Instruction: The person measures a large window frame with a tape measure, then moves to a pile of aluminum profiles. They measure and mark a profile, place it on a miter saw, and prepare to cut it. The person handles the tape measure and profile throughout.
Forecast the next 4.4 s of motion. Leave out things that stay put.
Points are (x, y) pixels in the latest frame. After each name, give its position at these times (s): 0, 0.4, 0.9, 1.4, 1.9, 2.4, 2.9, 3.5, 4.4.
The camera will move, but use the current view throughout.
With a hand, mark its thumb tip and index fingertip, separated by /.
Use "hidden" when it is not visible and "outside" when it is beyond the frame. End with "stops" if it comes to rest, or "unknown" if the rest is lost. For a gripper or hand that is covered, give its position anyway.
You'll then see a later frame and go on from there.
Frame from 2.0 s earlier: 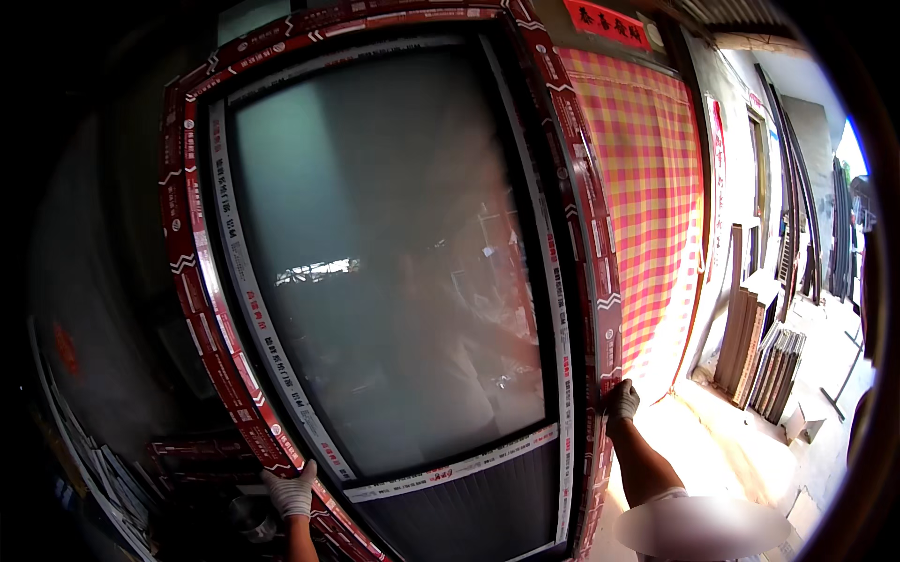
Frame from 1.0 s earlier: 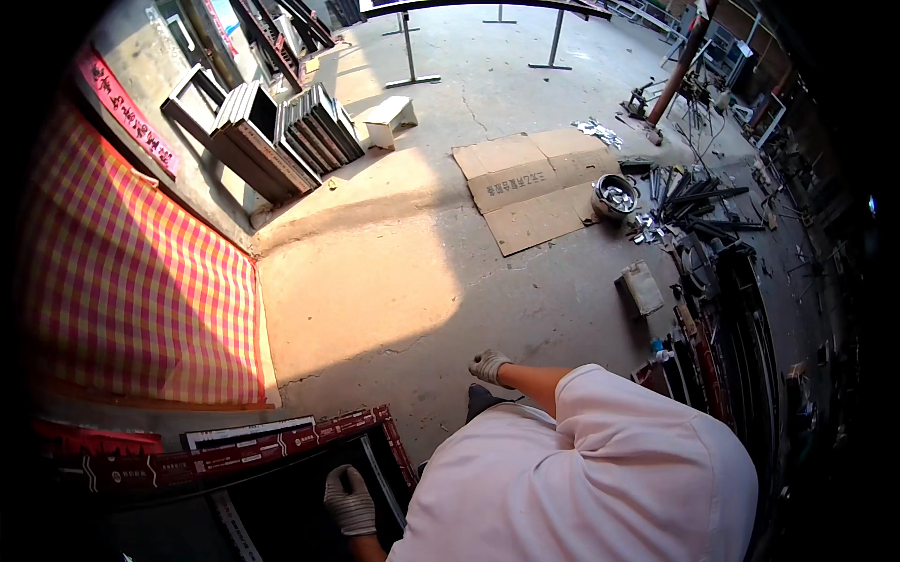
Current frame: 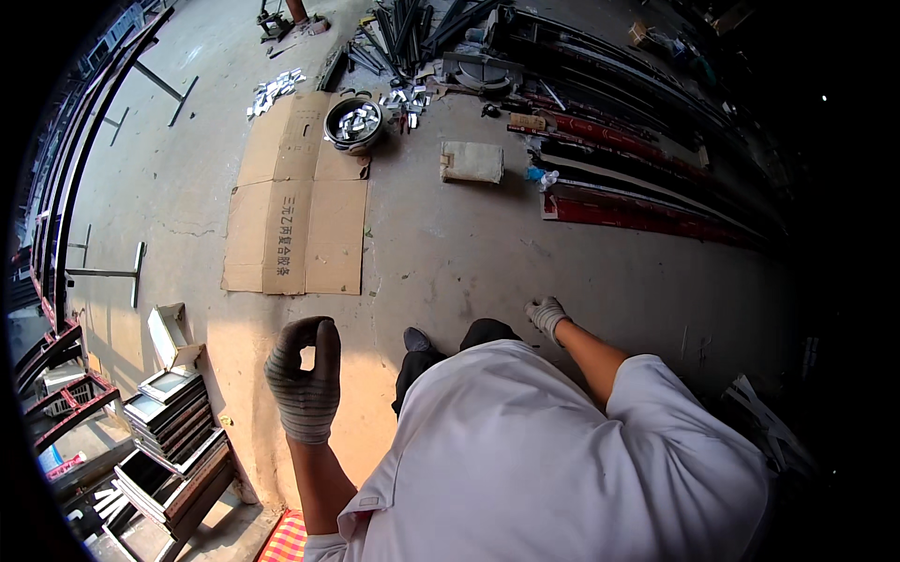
tape measure with green blade: hidden (486, 109) (486, 109) (486, 109) (486, 109) (486, 117) (461, 118) (440, 59) (350, 51)
left hand: (328, 329)/(327, 324) (409, 239)/(400, 238) (406, 173)/(401, 183) (413, 110)/(410, 119) (428, 117)/(425, 120) (426, 109)/(427, 105) (432, 104)/(432, 101) (437, 57)/(438, 64) (343, 54)/(347, 64)
right hand: (528, 300)/(524, 305) (532, 273)/(529, 274) (557, 133)/(553, 138) (532, 149)/(532, 159) (494, 102)/(498, 107) (483, 122)/(491, 114) (454, 120)/(463, 124) (444, 69)/(437, 64) (345, 56)/(342, 56)

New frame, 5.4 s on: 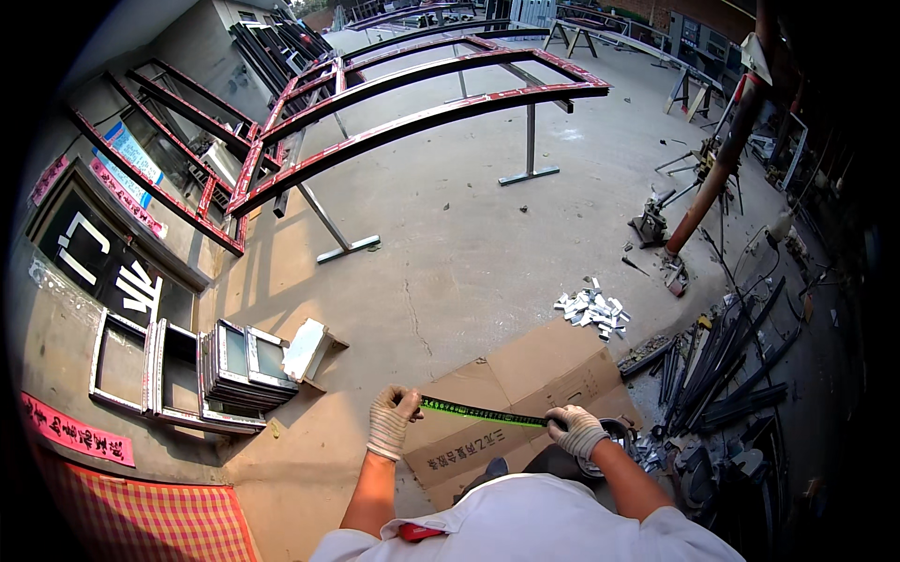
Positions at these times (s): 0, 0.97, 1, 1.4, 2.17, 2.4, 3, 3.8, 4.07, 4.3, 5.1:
tape measure with green blade: (557, 423) (455, 215) (450, 210) (437, 177) (396, 130) (407, 133) (415, 133) (397, 132) (377, 123) (402, 106) (544, 113)
left hand: (415, 391)/(411, 399) (318, 250)/(320, 257) (317, 245)/(319, 251) (311, 196)/(315, 205) (281, 167)/(276, 168) (265, 161)/(259, 153) (258, 197)/(260, 185) (300, 169)/(294, 165) (343, 155)/(340, 152) (362, 148)/(360, 152) (418, 121)/(417, 128)
right hand: (550, 427)/(549, 418) (458, 234)/(459, 237) (455, 229)/(455, 231) (429, 173)/(427, 172) (386, 125)/(385, 123) (395, 128)/(394, 126) (402, 129)/(403, 127) (389, 129)/(387, 125) (374, 123)/(373, 118) (398, 108)/(397, 102) (541, 113)/(543, 110)

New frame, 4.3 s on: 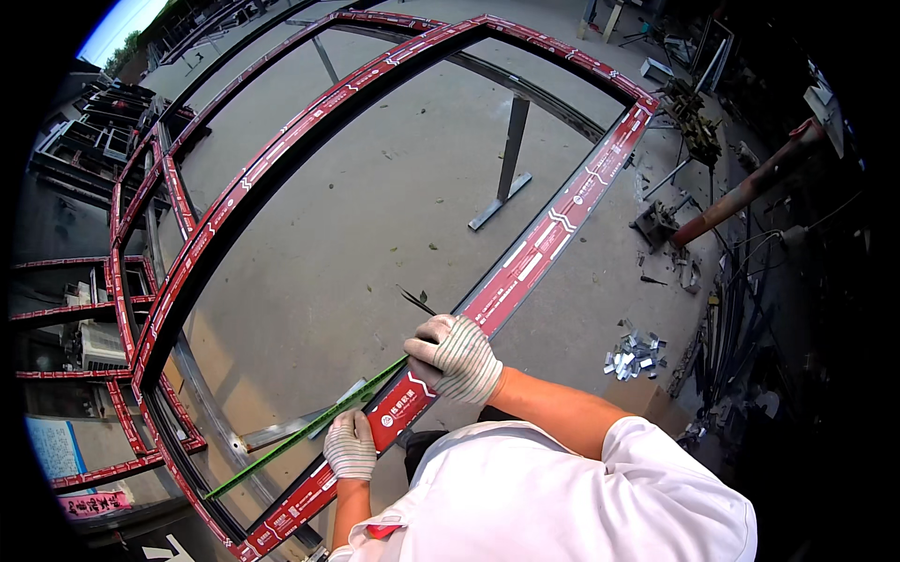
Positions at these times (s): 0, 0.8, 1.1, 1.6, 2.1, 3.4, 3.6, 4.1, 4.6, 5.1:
tape measure with green blade: (427, 347) (653, 225) (689, 207) (712, 179) (704, 174) (687, 132) (685, 124) (655, 84) (649, 82) (640, 83)
left hand: (360, 416)/(355, 413) (395, 266)/(392, 272) (486, 110)/(478, 110) (544, 26)/(518, 30) (556, 62)/(538, 69) (561, 75)/(556, 87) (565, 80)/(560, 93) (633, 81)/(626, 89) (595, 95)/(605, 109) (532, 158)/(534, 161)
right hand: (421, 357)/(415, 348) (646, 224)/(648, 217) (685, 203)/(685, 200) (711, 176)/(710, 176) (701, 170)/(699, 172) (682, 130)/(681, 131) (681, 121)/(680, 123) (652, 87)/(649, 87) (644, 95)/(639, 94) (628, 102)/(627, 102)

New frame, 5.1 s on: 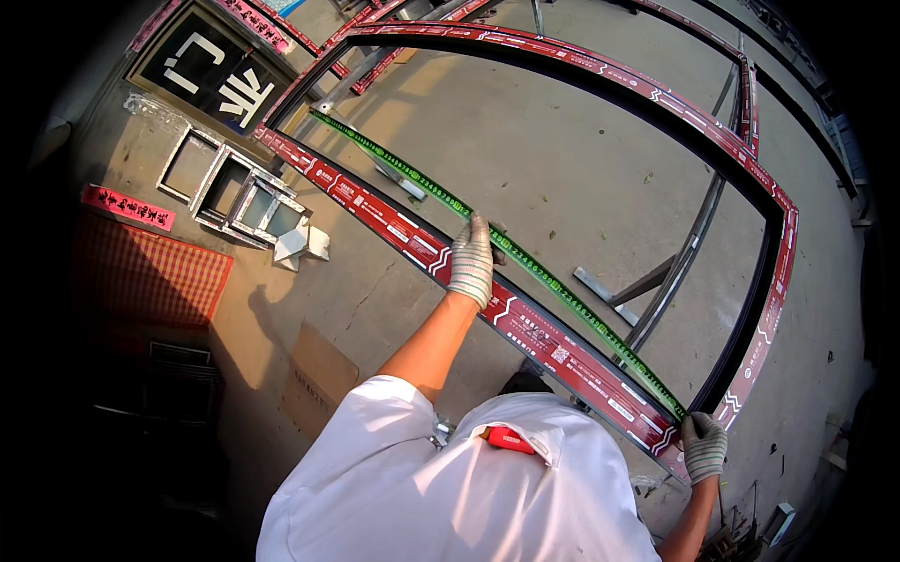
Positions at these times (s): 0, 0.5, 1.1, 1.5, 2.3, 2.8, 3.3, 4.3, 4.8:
tape measure with green blade: (693, 426) (644, 363) (623, 375) (638, 396) (666, 425) (663, 421) (666, 417) (652, 426) (671, 466)
left hand: (477, 211)/(497, 227) (467, 219)/(481, 233) (444, 232)/(458, 243) (439, 235)/(448, 245) (414, 217)/(420, 229) (413, 216)/(423, 228) (414, 218)/(423, 230) (389, 213)/(385, 226) (377, 199)/(369, 211)
right hand: (688, 422)/(688, 421) (643, 363)/(645, 363) (618, 377)/(621, 380) (634, 399)/(636, 398) (665, 425)/(667, 425) (663, 424)/(665, 423) (664, 424)/(666, 424) (652, 418)/(656, 419) (691, 455)/(693, 455)

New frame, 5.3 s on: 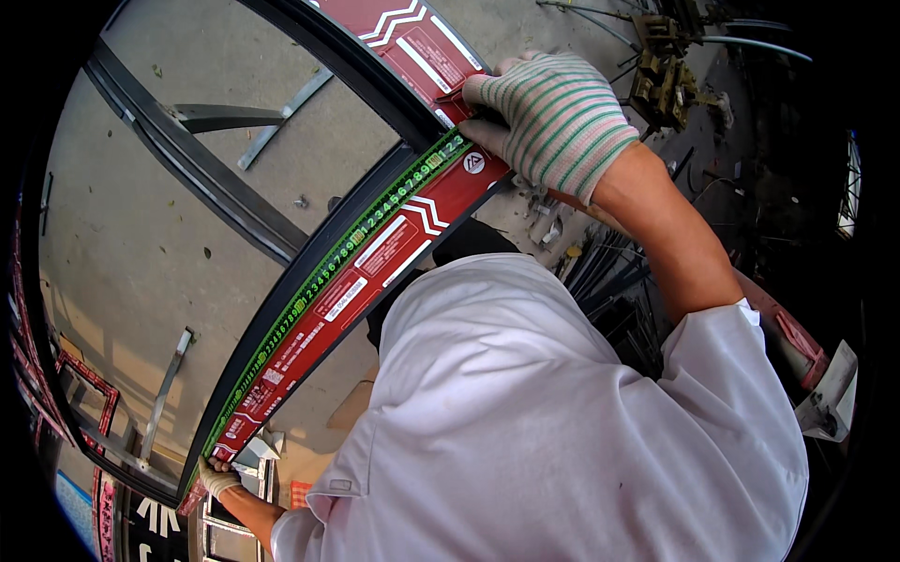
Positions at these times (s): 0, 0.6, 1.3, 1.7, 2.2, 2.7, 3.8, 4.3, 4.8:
tape measure with green blade: (484, 119) (476, 123) (475, 120) (491, 117) (509, 95) (500, 113) (487, 136) (481, 130) (475, 139)
left hand: (194, 452)/(205, 459) (194, 452)/(205, 458) (200, 444)/(208, 445) (202, 437)/(209, 430) (193, 434)/(197, 425) (194, 432)/(199, 422) (199, 435)/(205, 428) stops
right hand: (472, 117)/(477, 96) (467, 119)/(472, 99) (500, 100)/(496, 89) (523, 74)/(527, 69) (528, 48)/(535, 44) (517, 61)/(525, 63) (506, 78)/(516, 79) (503, 78)/(506, 76) (502, 84)/(503, 75)

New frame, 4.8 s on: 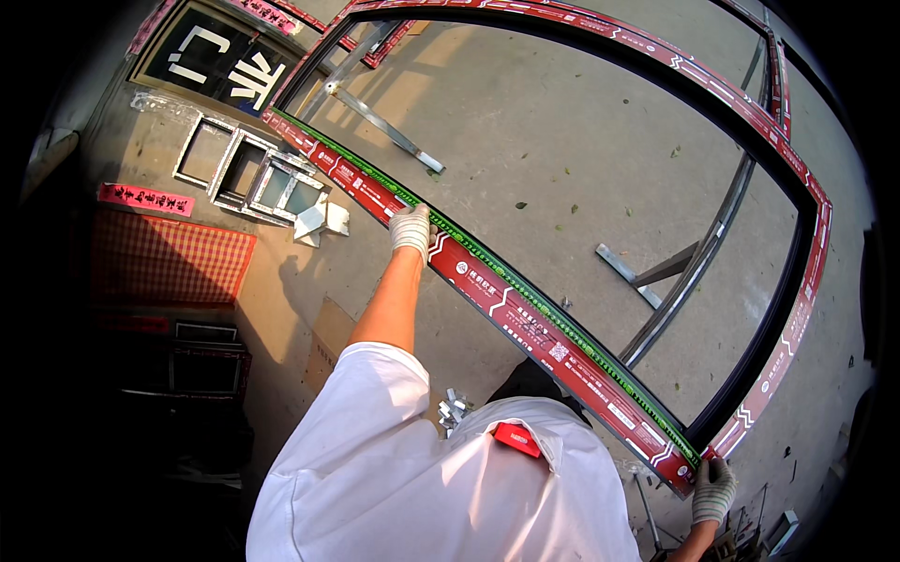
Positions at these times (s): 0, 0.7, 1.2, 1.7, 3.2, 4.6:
tape measure with green blade: (710, 469) (692, 469) (687, 451) (679, 449) (669, 446) (685, 453)
left hand: (423, 204)/(427, 210) (412, 181)/(406, 194) (403, 176)/(400, 188) stops

